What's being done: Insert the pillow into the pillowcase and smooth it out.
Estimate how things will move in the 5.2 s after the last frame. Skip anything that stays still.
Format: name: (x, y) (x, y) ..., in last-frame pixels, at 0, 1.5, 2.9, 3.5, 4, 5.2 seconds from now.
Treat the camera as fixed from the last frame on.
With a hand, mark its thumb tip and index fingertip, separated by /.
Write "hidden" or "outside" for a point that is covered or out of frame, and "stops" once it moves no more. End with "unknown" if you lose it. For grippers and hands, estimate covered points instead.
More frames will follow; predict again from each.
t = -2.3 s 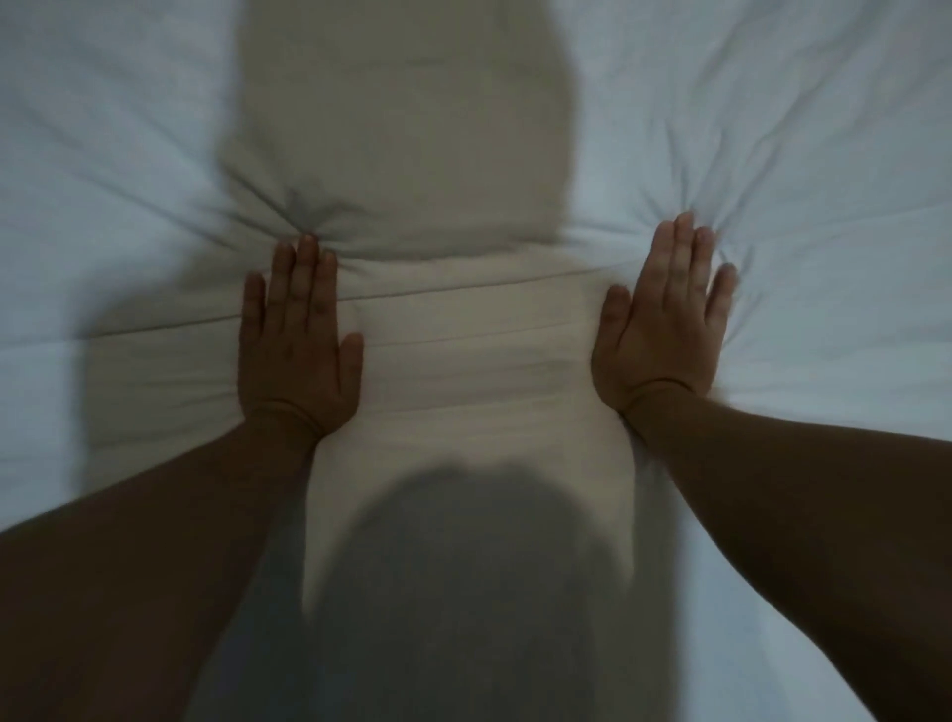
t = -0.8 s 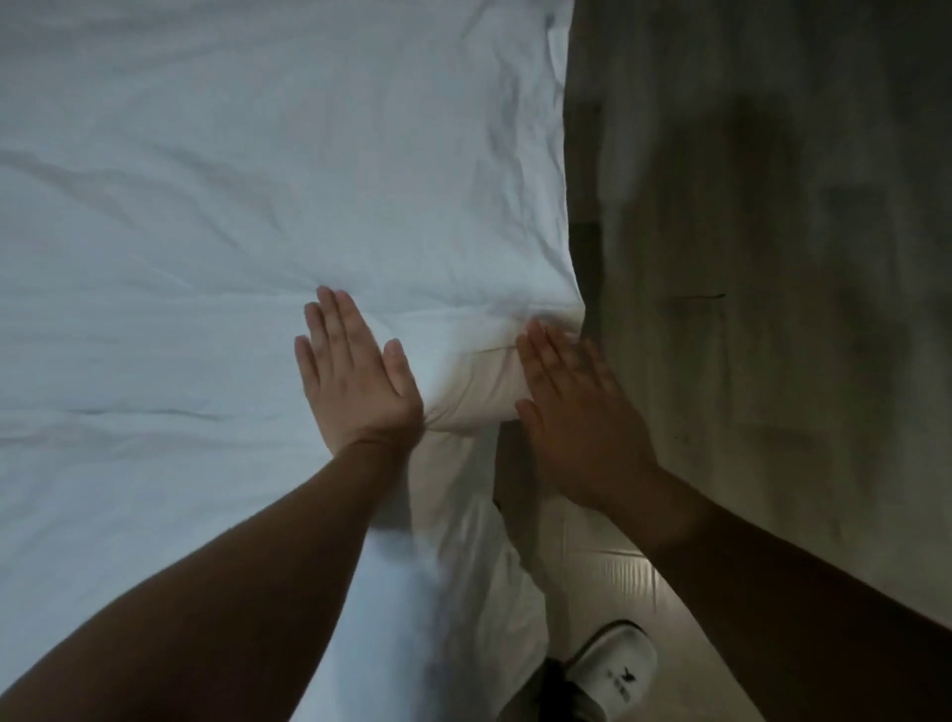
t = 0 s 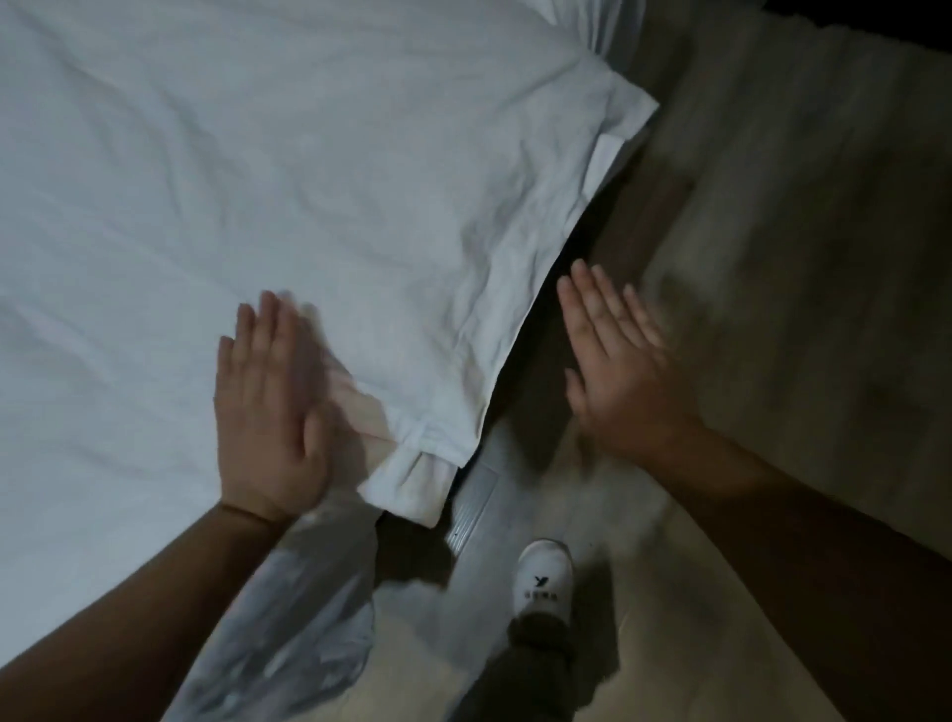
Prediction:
white quilt: (253, 193) (253, 193) outside outside hidden outside
left hand: (318, 389)/(282, 308) (444, 334)/(417, 234) unknown
right hand: (581, 363)/(581, 273) (553, 168)/(511, 132) unknown

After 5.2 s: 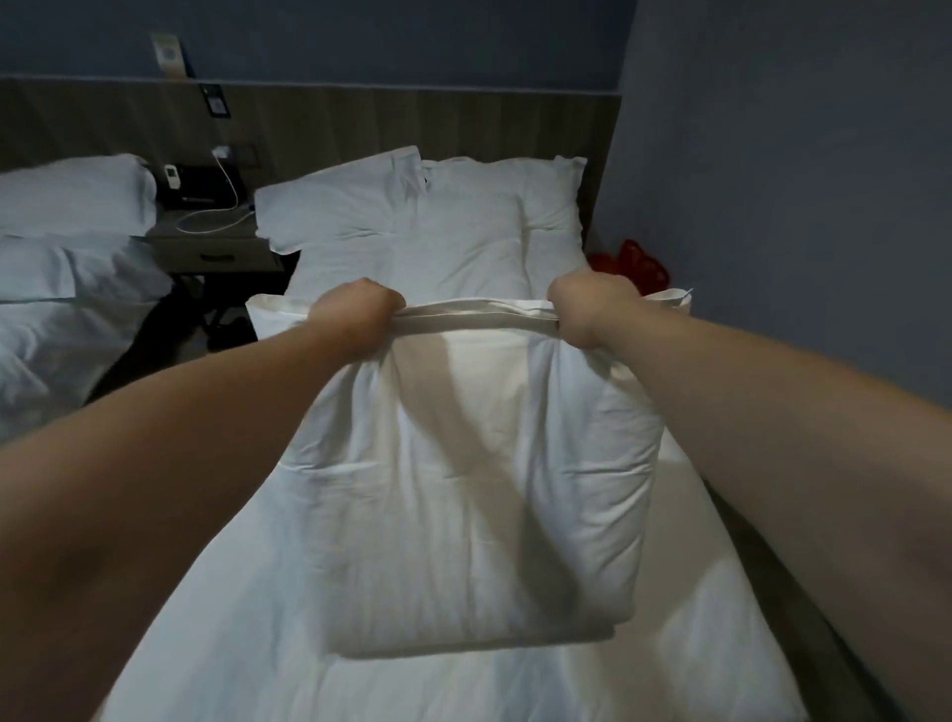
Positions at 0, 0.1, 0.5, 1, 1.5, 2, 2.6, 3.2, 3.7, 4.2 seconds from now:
white quilt: (476, 402) (475, 402) (463, 387) (460, 411) (465, 436) (471, 412) stops
left hand: (375, 325)/(391, 325) (381, 317)/(396, 322) (406, 340)/(412, 336) (411, 387)/(387, 366) (385, 428)/(357, 447) (429, 452)/(408, 435) (472, 551)/(454, 522) (413, 557)/(387, 531) (406, 556)/(362, 542) (409, 526)/(367, 515)
right hand: (568, 317)/(562, 311) (557, 311)/(551, 303) (527, 322)/(521, 325) (513, 372)/(517, 349) (528, 406)/(541, 393) (500, 459)/(512, 442) (482, 555)/(495, 525) (541, 552)/(570, 524) (543, 557)/(578, 530) (542, 534)/(575, 513)

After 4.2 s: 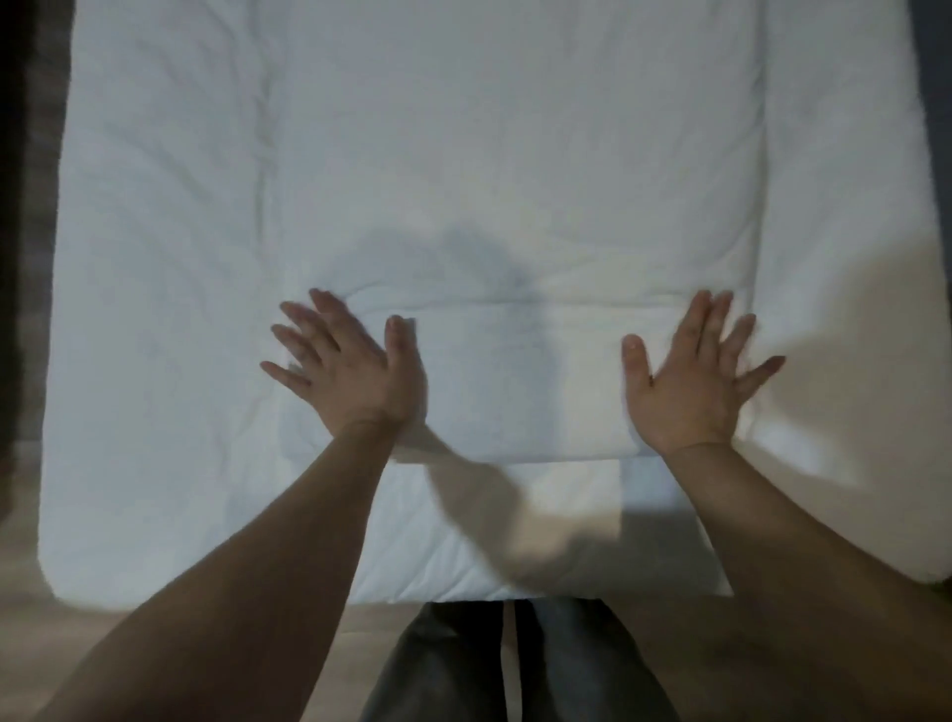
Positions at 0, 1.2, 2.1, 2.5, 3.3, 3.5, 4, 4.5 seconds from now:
left hand: (390, 320)/(317, 298) (372, 170)/(302, 146) (395, 86)/(345, 54) outside (400, 0)/outside outside (469, 63)/(429, 18) (471, 213)/(434, 165)
right hand: (636, 338)/(704, 299) (598, 167)/(659, 116) (605, 77)/(648, 34) (529, 11)/outside outside outside (504, 71)/(511, 21) (514, 215)/(528, 165)

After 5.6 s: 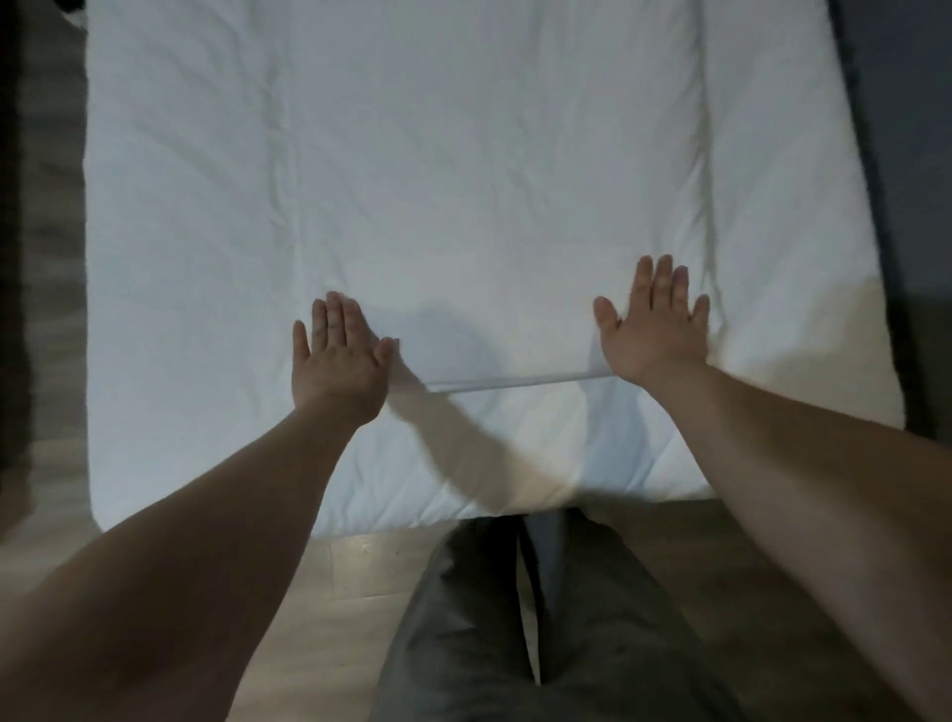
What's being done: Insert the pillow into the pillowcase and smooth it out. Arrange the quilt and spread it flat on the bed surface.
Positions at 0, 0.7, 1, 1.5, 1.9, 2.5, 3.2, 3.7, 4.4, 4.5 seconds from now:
left hand: (381, 334)/(340, 299) outside/(822, 133) outside unknown
right hand: (605, 298)/(649, 263) outside unknown

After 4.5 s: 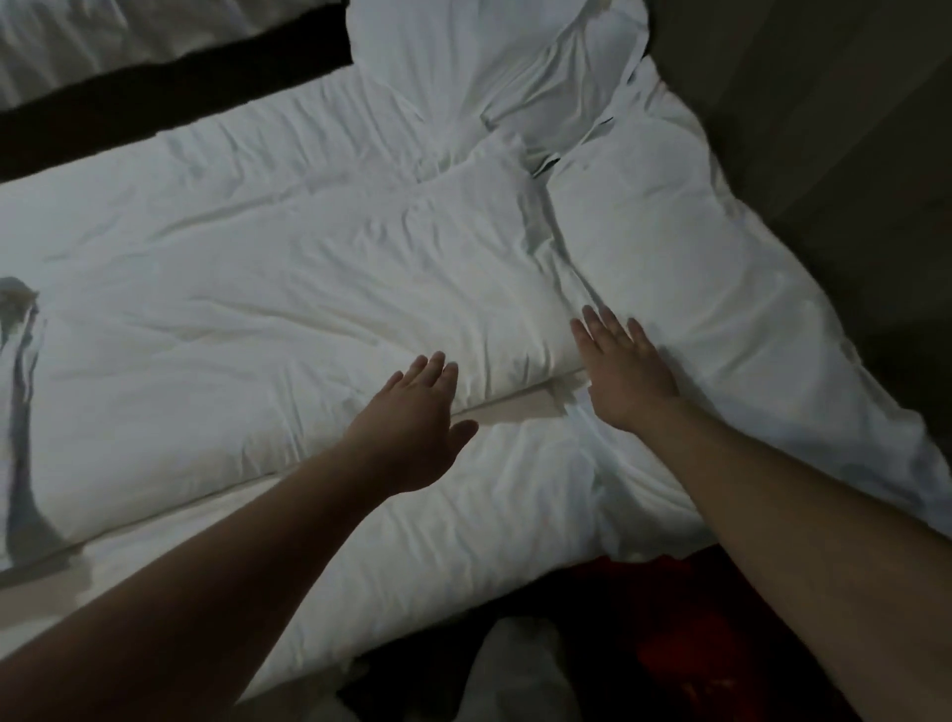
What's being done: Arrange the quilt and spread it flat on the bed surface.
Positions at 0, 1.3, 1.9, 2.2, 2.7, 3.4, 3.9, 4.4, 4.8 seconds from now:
white quilt: (253, 342) (182, 351) outside outside outside (1, 419) outside (41, 425) (41, 425)
left hand: (474, 414)/(452, 349) (417, 327)/(381, 269) (137, 389)/(156, 383) outside outside outside/(6, 461) outside (156, 415)/(129, 386) (250, 406)/(206, 403)
right hand: (593, 376)/(580, 314) (413, 235)/(418, 237) (174, 305)/(202, 298) outside (108, 420)/(125, 379) (170, 401)/(190, 362) (143, 435)/(163, 392) (200, 404)/(202, 371) (218, 381)/(188, 361)

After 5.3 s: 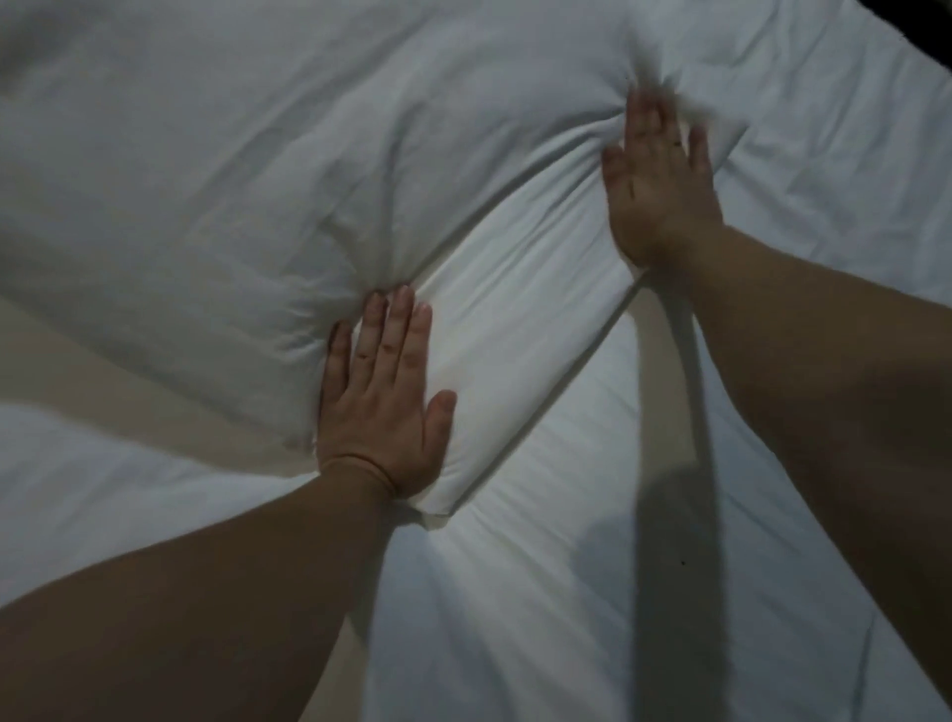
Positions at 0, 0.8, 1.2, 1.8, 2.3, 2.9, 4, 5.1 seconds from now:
left hand: (443, 384)/(410, 300) (447, 388)/(406, 306) (293, 239)/(226, 150) (202, 197)/(140, 104) (206, 204)/(151, 114) (141, 92)/(79, 40) (303, 127)/(222, 83) (437, 304)/(347, 264)
right hand: (611, 153)/(637, 101) (532, 229)/(575, 167) (420, 331)/(471, 266) (333, 122)/(362, 45) (337, 140)/(367, 68) (280, 102)/(262, 16) (327, 96)/(310, 25) (598, 140)/(612, 87)

